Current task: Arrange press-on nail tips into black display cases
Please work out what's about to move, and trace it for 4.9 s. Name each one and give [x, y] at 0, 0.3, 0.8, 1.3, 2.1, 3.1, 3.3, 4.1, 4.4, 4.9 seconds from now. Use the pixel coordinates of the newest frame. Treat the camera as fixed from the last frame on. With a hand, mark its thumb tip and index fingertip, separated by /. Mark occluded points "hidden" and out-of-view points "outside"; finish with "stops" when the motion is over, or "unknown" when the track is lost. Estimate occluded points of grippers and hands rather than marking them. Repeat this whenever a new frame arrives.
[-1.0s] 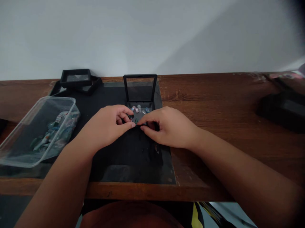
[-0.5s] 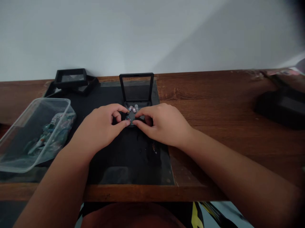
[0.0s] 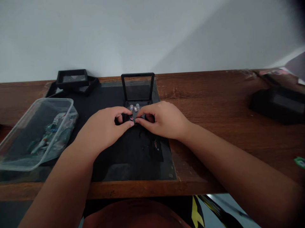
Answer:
left hand: [132, 121]/[130, 115] [134, 120]/[130, 114] [133, 122]/[131, 116] [132, 121]/[127, 116] [132, 121]/[130, 119] [135, 121]/[135, 120] [135, 122]/[138, 122] [137, 121]/[136, 116] [132, 119]/[129, 119] [132, 120]/[132, 120]
right hand: [138, 120]/[138, 121] [137, 121]/[134, 121] [139, 121]/[144, 124] [139, 112]/[146, 123] [139, 125]/[139, 124] [143, 121]/[143, 122] [143, 121]/[141, 122] [143, 113]/[143, 116] [146, 111]/[140, 113] [145, 115]/[135, 117]

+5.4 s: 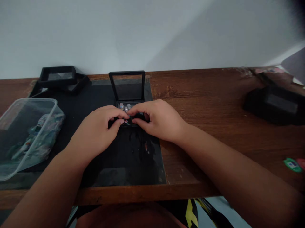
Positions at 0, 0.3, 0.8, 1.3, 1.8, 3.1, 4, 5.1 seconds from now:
left hand: [123, 119]/[128, 120] [126, 121]/[123, 112] [124, 121]/[121, 108] [125, 122]/[125, 112] [122, 118]/[122, 110] [59, 113]/[54, 110] [124, 114]/[127, 112] [119, 114]/[120, 115]
right hand: [135, 118]/[126, 115] [132, 118]/[123, 111] [132, 121]/[124, 113] [132, 122]/[125, 121] [129, 124]/[122, 118] [138, 104]/[134, 105] [129, 117]/[123, 108] [132, 102]/[135, 113]

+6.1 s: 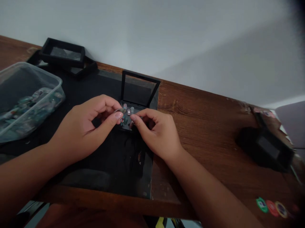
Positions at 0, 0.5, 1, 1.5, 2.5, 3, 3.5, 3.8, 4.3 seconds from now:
silver-grey nail tip: hidden hidden hidden [128, 120] [129, 123] [130, 124] [130, 128] [128, 128] [125, 127]
left hand: [118, 114]/[120, 114] [119, 118]/[121, 118] [121, 120]/[124, 121] [122, 122]/[129, 118] [124, 123]/[124, 124] [125, 126]/[122, 126] [128, 130]/[124, 130] [128, 130]/[120, 132] [127, 126]/[120, 129]
right hand: [130, 117]/[131, 122] [131, 123]/[127, 114] [134, 122]/[136, 125] [140, 125]/[141, 129] [129, 127]/[130, 124] [133, 124]/[131, 126] [130, 126]/[129, 127] [131, 127]/[128, 128] [130, 135]/[117, 123]

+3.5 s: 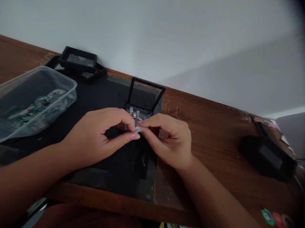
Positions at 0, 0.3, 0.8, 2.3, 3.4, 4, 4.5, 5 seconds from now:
silver-grey nail tip: [138, 129] [137, 129] [133, 128] [143, 131] [144, 130] hidden hidden [144, 130]
left hand: [136, 132]/[133, 131] [136, 131]/[129, 133] [136, 127]/[130, 129] [128, 130]/[126, 121] [129, 127]/[128, 123] [129, 129]/[128, 127] [130, 131]/[128, 127] [128, 129]/[126, 126]
right hand: [138, 127]/[137, 128] [139, 128]/[137, 129] [138, 136]/[128, 123] [146, 134]/[143, 127] [149, 132]/[144, 124] [149, 132]/[143, 131] [156, 128]/[146, 129] [156, 128]/[144, 131]

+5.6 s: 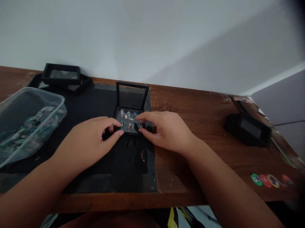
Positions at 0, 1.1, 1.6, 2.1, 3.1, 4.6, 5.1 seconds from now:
right hand: [142, 128]/[136, 120] [138, 131]/[133, 122] [139, 127]/[132, 118] [132, 134]/[127, 122] [130, 137]/[129, 124] [131, 134]/[133, 126] [138, 128]/[140, 123]

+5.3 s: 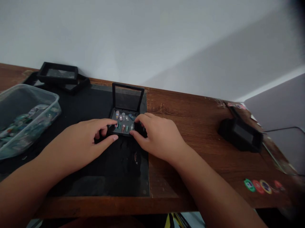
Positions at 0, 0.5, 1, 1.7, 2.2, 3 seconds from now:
black hinged display case: [126, 111] [126, 111] [124, 112] [125, 124] stops
left hand: [117, 135]/[115, 125] [115, 133]/[109, 117] [112, 133]/[107, 113] [120, 142]/[103, 106] [119, 133]/[108, 109] [119, 142]/[112, 110]
right hand: [133, 131]/[137, 125] [137, 106]/[141, 110] [133, 98]/[134, 97] [127, 128]/[136, 125] [129, 133]/[132, 122] [127, 141]/[128, 106]

